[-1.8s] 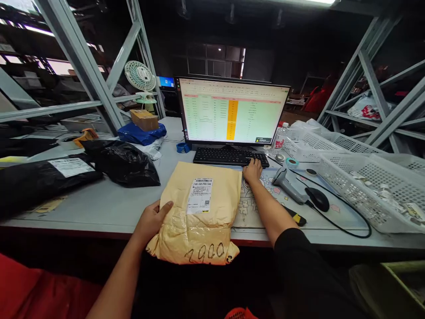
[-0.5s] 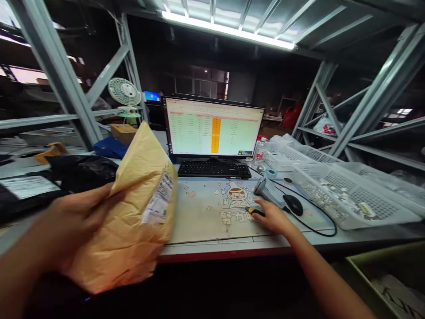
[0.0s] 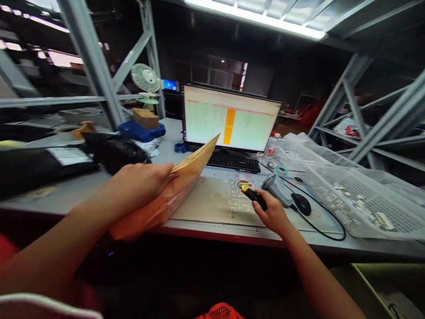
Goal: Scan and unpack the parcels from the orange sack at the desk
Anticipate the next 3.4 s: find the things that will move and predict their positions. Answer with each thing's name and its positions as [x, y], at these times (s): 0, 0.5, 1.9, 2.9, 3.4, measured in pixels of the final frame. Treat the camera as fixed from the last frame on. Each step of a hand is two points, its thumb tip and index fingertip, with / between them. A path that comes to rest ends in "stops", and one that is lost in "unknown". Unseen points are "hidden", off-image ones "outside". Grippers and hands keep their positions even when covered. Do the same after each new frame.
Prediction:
yellow padded mailer: [174, 191] [175, 193] [154, 197] [174, 189] [174, 187]
black and yellow utility knife: [254, 197] [234, 152] [258, 203] stops
white translucent inner bag: hidden hidden hidden [201, 164] [164, 183]
left hand: [174, 178]/[164, 179] [166, 185]/[159, 188] [168, 156]/[162, 170] [190, 141]/[186, 148] [159, 133]/[156, 139]
right hand: [253, 201]/[251, 192] [231, 156]/[231, 151] [171, 180]/[176, 175] [168, 179]/[180, 176] [153, 216]/[155, 218]

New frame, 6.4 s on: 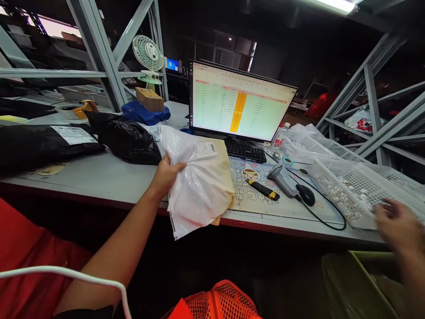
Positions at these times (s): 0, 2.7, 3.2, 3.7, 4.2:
gray barcode scanner: [282, 180] [253, 151] [254, 153] [266, 169] [272, 177]
white translucent inner bag: [196, 182] [159, 187] [163, 193] [189, 196] [191, 201]
left hand: [187, 164]/[181, 154] [158, 162]/[147, 150] [162, 169]/[157, 166] [192, 166]/[187, 165] [185, 165]/[184, 170]

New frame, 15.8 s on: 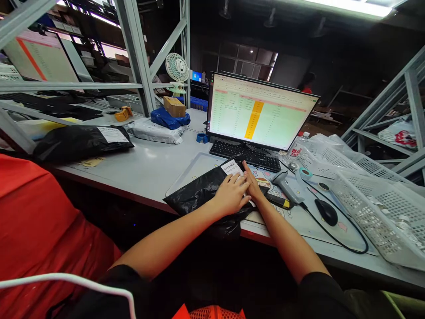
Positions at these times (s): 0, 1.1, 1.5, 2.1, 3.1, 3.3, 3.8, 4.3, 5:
gray barcode scanner: [286, 187] [278, 177] [258, 169] [282, 176] [291, 185] stops
left hand: [250, 201]/[250, 184] [251, 209]/[249, 193] [251, 208]/[249, 193] [251, 208]/[249, 192] [251, 208]/[249, 191] [251, 208]/[249, 191] [251, 207]/[249, 191] [251, 207]/[249, 191] [252, 217]/[255, 212]
right hand: [246, 172]/[242, 162] [279, 184]/[282, 186] [270, 186]/[272, 189] [281, 184]/[287, 182] [255, 165]/[262, 159] [255, 163]/[263, 157] [251, 166]/[257, 156] [256, 165]/[263, 157] [269, 202]/[268, 193]

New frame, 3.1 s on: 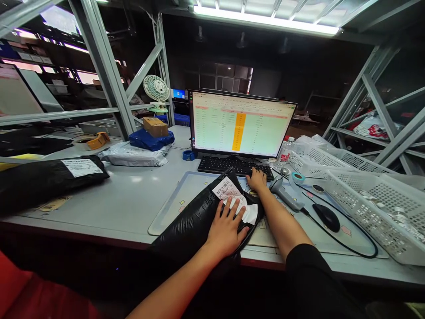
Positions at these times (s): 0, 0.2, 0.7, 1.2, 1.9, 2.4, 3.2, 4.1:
black and yellow utility knife: hidden hidden hidden hidden [271, 213] [275, 205] [280, 196] [283, 214]
black plastic parcel with white label: [205, 220] [204, 220] [205, 220] [204, 218] [208, 223] [206, 212] [197, 206] [200, 210]
left hand: [250, 227]/[245, 208] [250, 228]/[245, 208] [249, 227]/[245, 207] [249, 227]/[245, 207] [251, 243]/[254, 235] [183, 227]/[194, 218] [146, 186]/[150, 196] unknown
right hand: [247, 176]/[253, 168] [247, 174]/[254, 166] [243, 178]/[248, 166] [248, 176]/[254, 166] [267, 215]/[265, 205] [275, 207]/[274, 202] [276, 196]/[278, 195] [215, 223]/[212, 210]

